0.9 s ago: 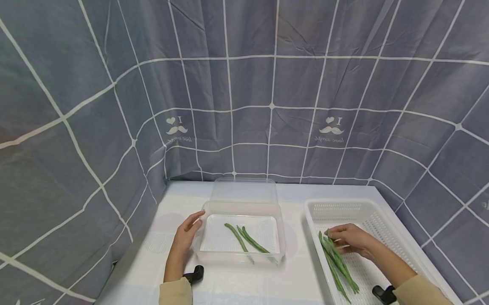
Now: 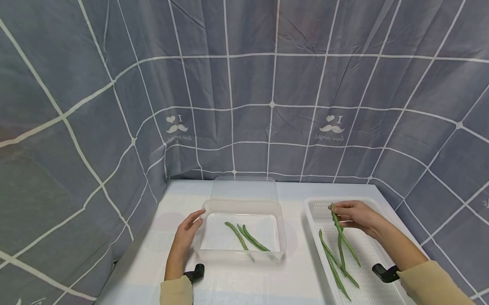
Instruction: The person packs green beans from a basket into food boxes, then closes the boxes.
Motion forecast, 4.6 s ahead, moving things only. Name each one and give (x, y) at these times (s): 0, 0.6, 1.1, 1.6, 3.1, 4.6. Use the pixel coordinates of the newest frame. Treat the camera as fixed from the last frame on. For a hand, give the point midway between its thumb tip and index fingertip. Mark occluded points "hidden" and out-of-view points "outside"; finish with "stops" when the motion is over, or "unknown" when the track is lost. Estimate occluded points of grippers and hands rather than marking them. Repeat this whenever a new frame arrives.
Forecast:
green bean: (343, 237) (316, 224) (278, 218) (260, 227) (254, 239) (254, 239)
right hand: (327, 211) (301, 200) (264, 194) (248, 205) (247, 213) (321, 214)

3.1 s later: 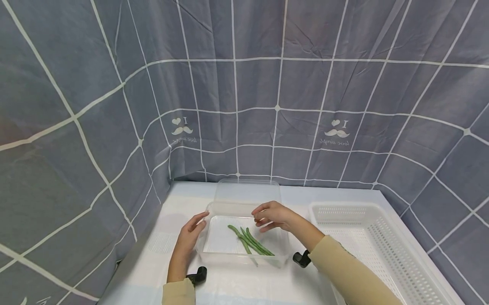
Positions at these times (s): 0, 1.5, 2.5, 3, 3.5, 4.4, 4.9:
right hand: (251, 216) (326, 219) (347, 245) (339, 249) (331, 251) (328, 251) (326, 254)

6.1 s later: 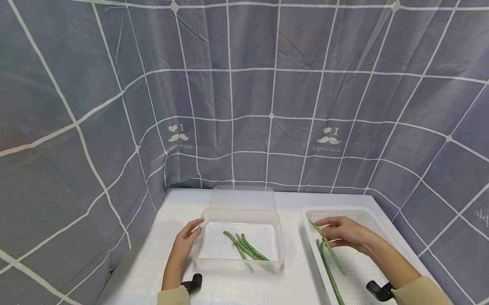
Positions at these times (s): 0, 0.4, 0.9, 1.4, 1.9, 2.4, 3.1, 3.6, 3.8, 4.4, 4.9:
green bean: (329, 248) (307, 235) (281, 232) (267, 237) (260, 242) (256, 248) stops
right hand: (316, 230) (295, 219) (270, 217) (256, 223) (248, 230) (245, 240) (246, 243) (256, 224) (269, 217) (314, 223) (331, 249)

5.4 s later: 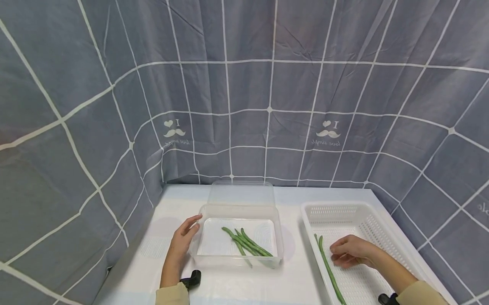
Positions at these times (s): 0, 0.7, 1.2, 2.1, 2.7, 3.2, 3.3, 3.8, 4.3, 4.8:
green bean: (327, 263) (327, 263) (326, 265) (332, 245) (303, 227) (270, 223) (266, 225) (259, 236) (254, 241) (255, 247)
right hand: (330, 253) (321, 254) (320, 255) (322, 239) (292, 218) (260, 218) (257, 221) (249, 233) (247, 241) (248, 246)

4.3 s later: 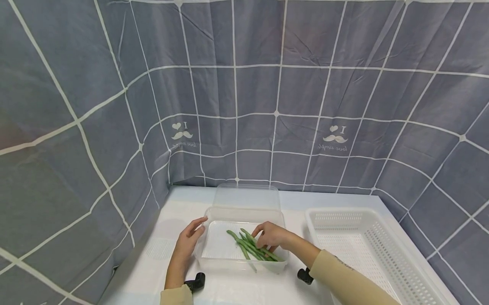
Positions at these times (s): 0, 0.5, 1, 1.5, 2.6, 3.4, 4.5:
green bean: (340, 290) (340, 290) (340, 290) (340, 290) (340, 290) (340, 290) (330, 270)
right hand: (252, 244) (253, 250) (253, 247) (261, 233) (330, 245) (324, 255) (319, 256)

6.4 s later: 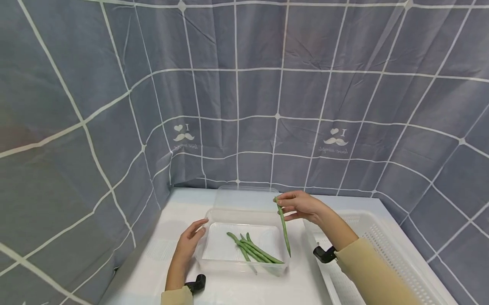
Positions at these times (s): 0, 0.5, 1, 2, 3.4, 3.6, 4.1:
green bean: (284, 227) (267, 237) (261, 245) (261, 251) stops
right hand: (274, 203) (256, 216) (251, 232) (282, 217) (323, 258) (319, 259) (316, 261)

